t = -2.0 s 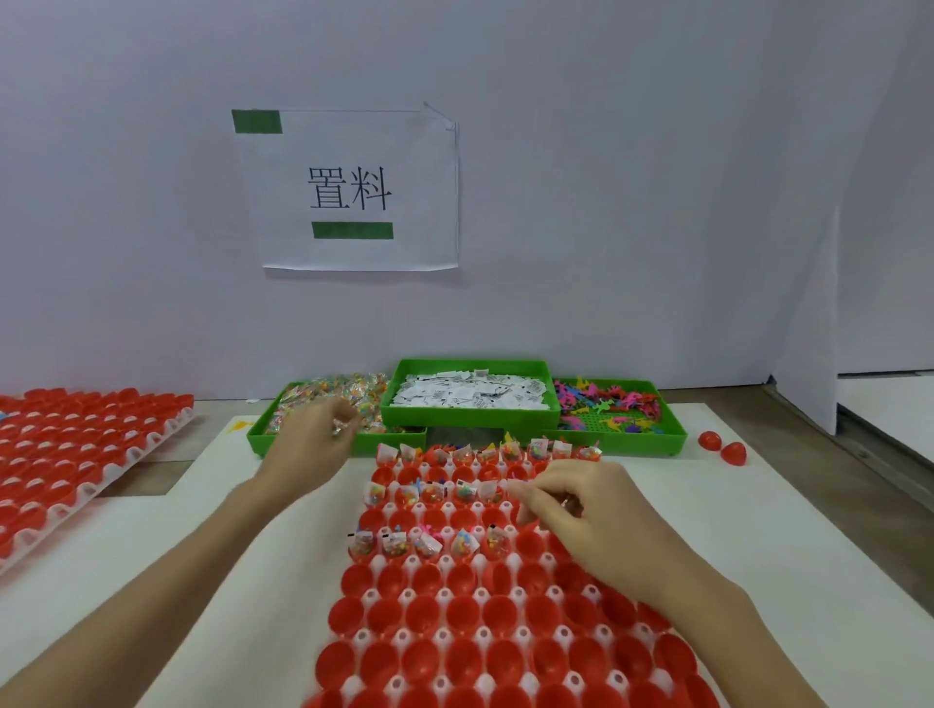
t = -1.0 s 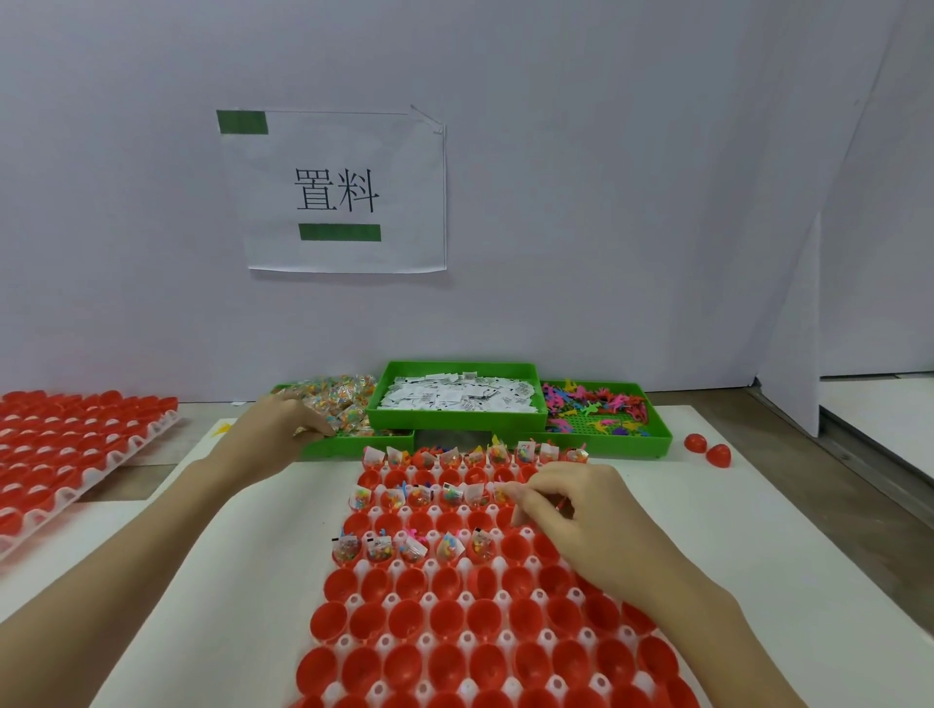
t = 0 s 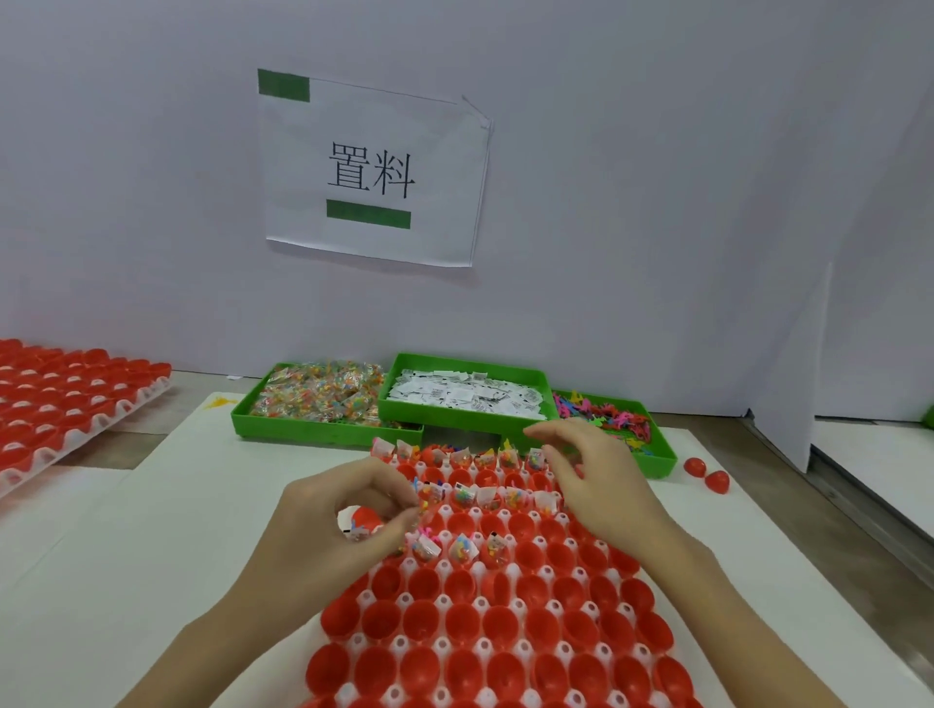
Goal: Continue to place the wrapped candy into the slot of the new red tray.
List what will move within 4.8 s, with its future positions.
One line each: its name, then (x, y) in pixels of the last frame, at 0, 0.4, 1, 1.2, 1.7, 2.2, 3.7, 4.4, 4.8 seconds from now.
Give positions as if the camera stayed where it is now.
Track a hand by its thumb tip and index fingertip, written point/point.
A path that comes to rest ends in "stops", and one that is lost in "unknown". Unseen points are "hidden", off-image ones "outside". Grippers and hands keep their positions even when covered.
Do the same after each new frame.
clear-wrapped colorful candy: (425, 507) (424, 517) (424, 516) (420, 519) (422, 521) (419, 520) (409, 508) (447, 516) (469, 543)
small white packet: hidden hidden hidden hidden (518, 388) (531, 397) (524, 382) (453, 516) (469, 537)
left hand: (415, 516)/(414, 502) (408, 523)/(414, 513) (404, 524)/(411, 512) (406, 523)/(413, 513) (406, 526)/(414, 515) (405, 524)/(410, 514) (396, 516)/(405, 502) (437, 523)/(435, 508) (459, 545)/(460, 508)
right hand: (545, 446)/(523, 428) (519, 406)/(522, 397) (526, 407)/(535, 404) (514, 396)/(543, 410) (531, 391)/(527, 392) (526, 386)/(529, 392) (524, 374)/(523, 378) (459, 521)/(463, 524) (482, 544)/(473, 543)

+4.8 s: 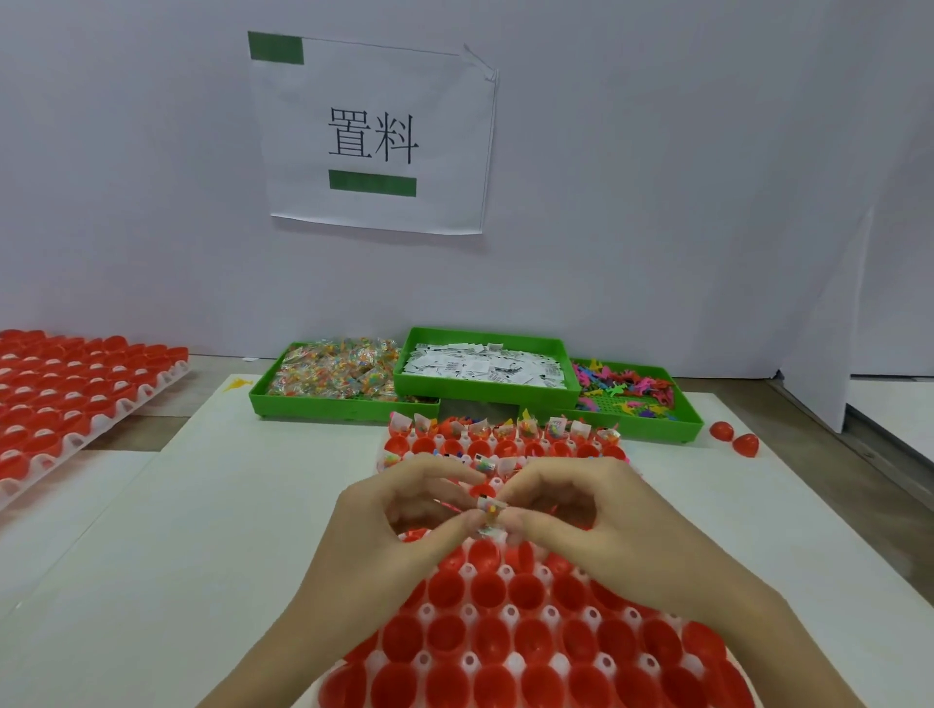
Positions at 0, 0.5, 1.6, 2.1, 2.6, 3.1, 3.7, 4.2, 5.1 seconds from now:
clear-wrapped colorful candy: (490, 512) (482, 512) (463, 496) (484, 517) (500, 520) (556, 499) (548, 523) stops
small white packet: (490, 507) (485, 516) (464, 498) (487, 520) (525, 510) (555, 502) (546, 525) (547, 525) hidden
small yellow plastic toy: hidden hidden (617, 375) (497, 490) (492, 502) (556, 480) (550, 508) stops
left hand: (481, 515)/(479, 478) (481, 513)/(472, 501) (463, 495)/(452, 482) (481, 517)/(470, 505) (497, 525)/(491, 509) (553, 606)/(566, 560) (580, 624)/(579, 555) (582, 627)/(578, 555) (372, 390)/(380, 383)
right hand: (504, 513)/(495, 513) (534, 438)/(521, 439) (622, 379)/(622, 376) (503, 495)/(500, 481) (504, 523)/(502, 505) (559, 500)/(566, 492) (550, 517)/(552, 518) (552, 513)/(557, 513) (569, 443)/(563, 481)

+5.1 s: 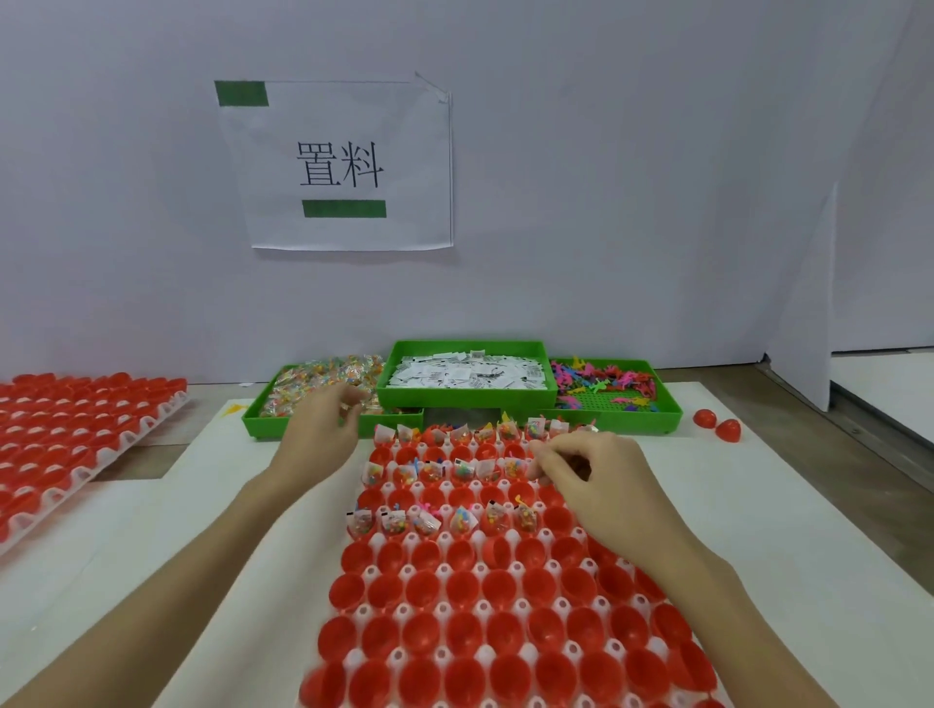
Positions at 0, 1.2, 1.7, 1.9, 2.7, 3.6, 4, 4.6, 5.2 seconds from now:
clear-wrapped colorful candy: hidden (420, 461) (405, 479) (401, 474) (430, 467) (419, 464) (449, 485) (450, 507) (444, 506)
small white packet: hidden hidden hidden hidden hidden (504, 355) (450, 476) (452, 510) (443, 505)
left hand: (355, 405)/(363, 398) (426, 470)/(427, 463) (416, 477)/(417, 482) (415, 476)/(418, 481) (425, 474)/(432, 465) (410, 467)/(415, 458) (435, 484)/(435, 474) (450, 505)/(445, 468) (440, 500)/(437, 487)
right hand: (533, 441)/(530, 478) (538, 434)/(523, 433) (467, 363)/(468, 366) (454, 376)/(468, 368) (537, 378)/(501, 375) (498, 357)/(499, 349) (435, 461)/(448, 467) (477, 421)/(471, 462) (617, 407)/(621, 402)

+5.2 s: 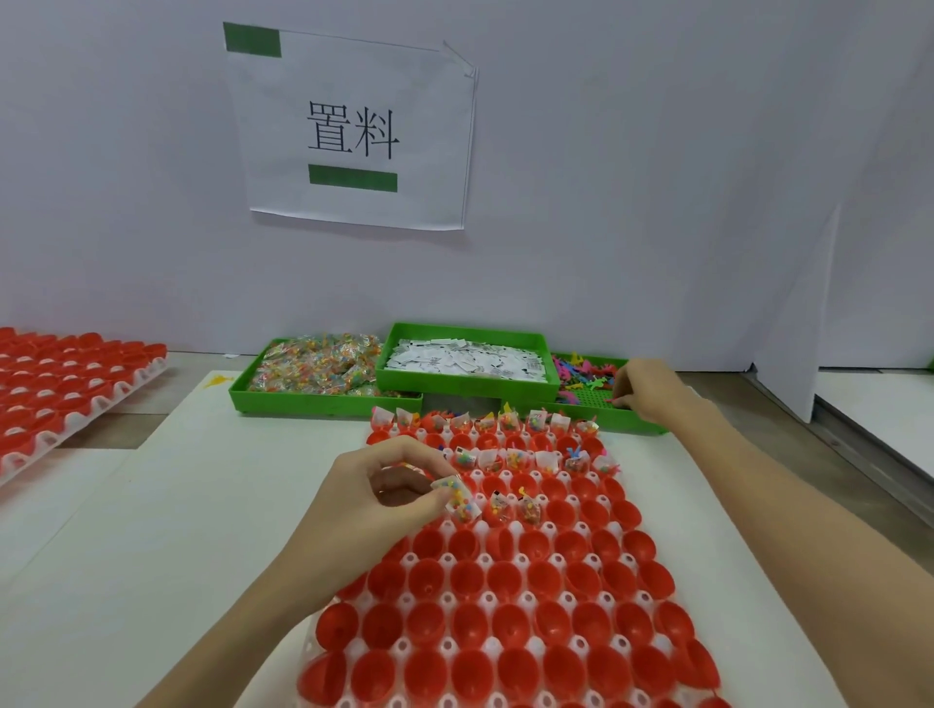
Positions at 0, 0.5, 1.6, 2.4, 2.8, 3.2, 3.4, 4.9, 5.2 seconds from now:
clear-wrapped colorful candy: (455, 495) (468, 493) (575, 478) (555, 510) (558, 513) (556, 511) (558, 515) stops
small white packet: (454, 493) (466, 493) (575, 474) (554, 508) (558, 509) (557, 506) (558, 510) hidden hidden
small pink plastic toy: hidden (566, 375) hidden hidden hidden hidden hidden (571, 501) (571, 501)
left hand: (451, 489)/(449, 475) (463, 493)/(465, 478) (557, 605)/(569, 542) unknown
right hand: (614, 405)/(618, 401) (572, 377)/(580, 374) (574, 471)/(573, 455) (544, 504)/(568, 507) (557, 504)/(559, 513) (553, 504)/(560, 504) (554, 499)/(560, 508) (602, 459)/(602, 494) (604, 460)/(583, 487)

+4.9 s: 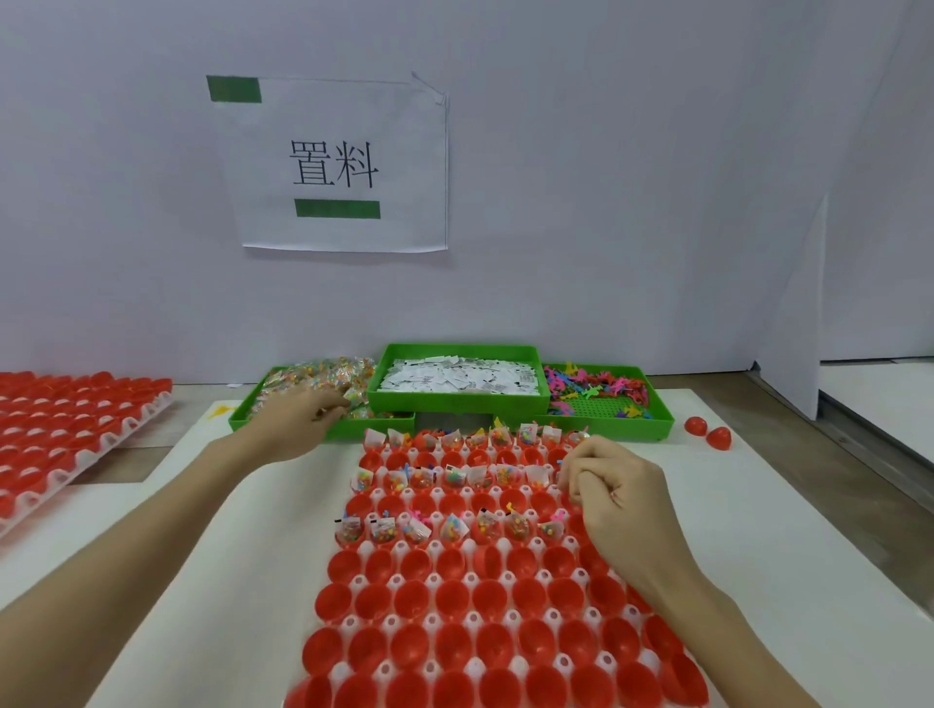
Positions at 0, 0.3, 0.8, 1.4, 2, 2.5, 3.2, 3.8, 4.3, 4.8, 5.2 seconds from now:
clear-wrapped colorful candy: (352, 399) (338, 408) (339, 427) (316, 429) (341, 453) (348, 455) (370, 463) (434, 510) (433, 537) (414, 524) (407, 518)
small white packet: hidden hidden hidden hidden (474, 384) (484, 382) (501, 386) (443, 516) (438, 538) (417, 531) (410, 524)
left hand: (337, 404)/(345, 406) (345, 408)/(349, 412) (321, 431)/(329, 424) (293, 440)/(315, 407) (322, 445)/(337, 417) (335, 453)/(343, 426) (361, 468)/(364, 460) (420, 525)/(420, 505) (436, 526)/(431, 518) (417, 522)/(416, 521) (410, 513)/(408, 509)
right hand: (585, 472)/(579, 508) (587, 472)/(562, 502) (602, 465)/(561, 473) (497, 388)/(483, 368) (485, 379)/(484, 376) (500, 371)/(511, 374) (492, 385)/(496, 389) (436, 525)/(452, 500) (424, 558)/(440, 535) (621, 393)/(601, 382) (596, 404)/(589, 392)

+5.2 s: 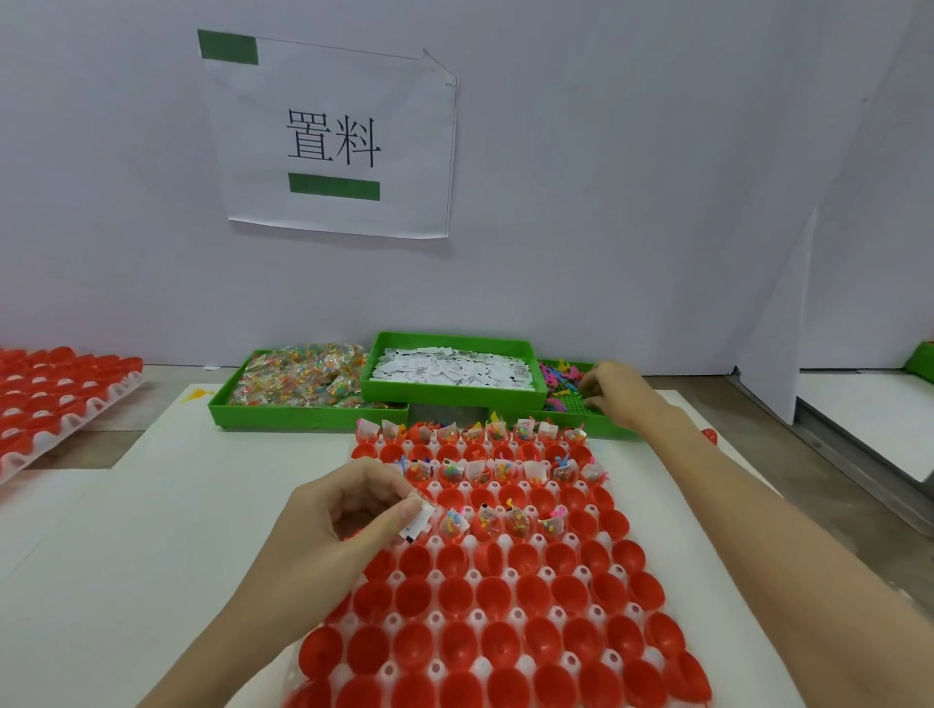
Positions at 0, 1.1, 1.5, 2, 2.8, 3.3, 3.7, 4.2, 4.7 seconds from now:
clear-wrapped colorful candy: (414, 514) (455, 528) (456, 534) (544, 477) (584, 526) (584, 524) (582, 530) (584, 520) (584, 520)
small white packet: (417, 520) (446, 542) (450, 546) (538, 480) (583, 527) stops
small green plastic toy: hidden (461, 501) (466, 514) (561, 470) (584, 509) stops
left hand: (417, 508)/(415, 504) (445, 525)/(443, 519) (454, 534)/(451, 523) (463, 529)/(479, 505) (643, 650)/(608, 551) (642, 648)/(613, 541) (637, 629)/(616, 544) (330, 402)/(338, 396) (314, 402)/(323, 396)
right hand: (589, 402)/(582, 389) (468, 500)/(467, 493) (460, 534)/(463, 516) (545, 486)/(550, 472) (594, 525)/(582, 513) (580, 508)/(573, 503) (572, 525)/(579, 518) (591, 447)/(584, 475) (580, 458)/(573, 479)

